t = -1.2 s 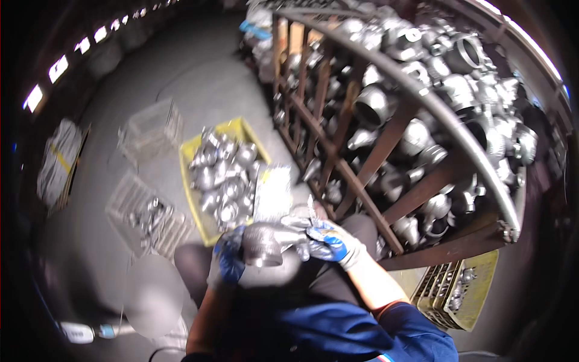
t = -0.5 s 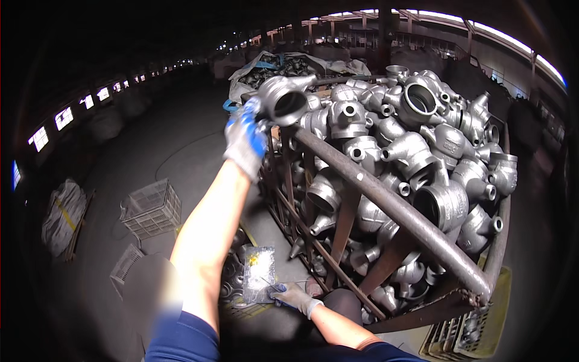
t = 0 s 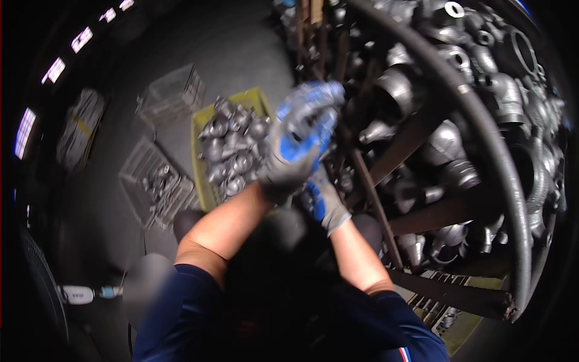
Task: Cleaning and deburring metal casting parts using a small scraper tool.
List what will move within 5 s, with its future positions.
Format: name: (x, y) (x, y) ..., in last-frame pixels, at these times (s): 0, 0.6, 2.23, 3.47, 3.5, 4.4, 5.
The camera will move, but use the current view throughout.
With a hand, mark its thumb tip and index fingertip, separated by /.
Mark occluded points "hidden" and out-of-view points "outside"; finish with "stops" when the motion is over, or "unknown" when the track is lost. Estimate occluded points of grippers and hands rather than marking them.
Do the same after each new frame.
silver metal valve casting: hidden (217, 151) (254, 231) (264, 225) (264, 225) (252, 229) (259, 229)
small metal scraper blade: (286, 158) (286, 103) (299, 190) (315, 197) (316, 196) (305, 205) (311, 203)
left hand: (335, 110)/(339, 93) (197, 156)/(200, 146) (233, 231)/(243, 222) (215, 232)/(231, 211) (216, 231)/(231, 211) (208, 227)/(228, 214) (220, 222)/(225, 209)
right hand: (307, 179)/(300, 176) (293, 118)/(292, 105) (275, 213)/(277, 207) (301, 210)/(300, 216) (303, 210)/(303, 217) (290, 224)/(284, 220) (308, 221)/(297, 213)

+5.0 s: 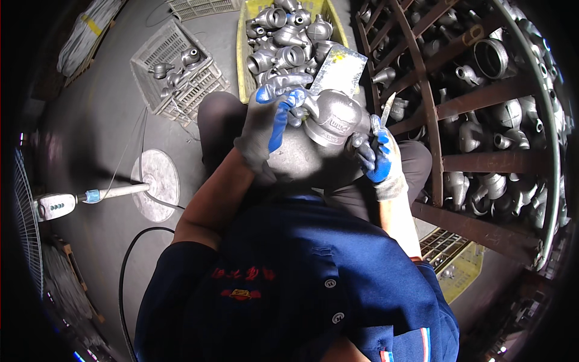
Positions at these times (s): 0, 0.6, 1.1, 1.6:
silver metal valve casting: (332, 117) (331, 120) (341, 101) (325, 96)
small metal scraper blade: (387, 110) (376, 116) (382, 115) (384, 108)
left hand: (300, 92)/(306, 81) (308, 88)/(311, 77) (306, 128)/(321, 111) (299, 137)/(310, 119)

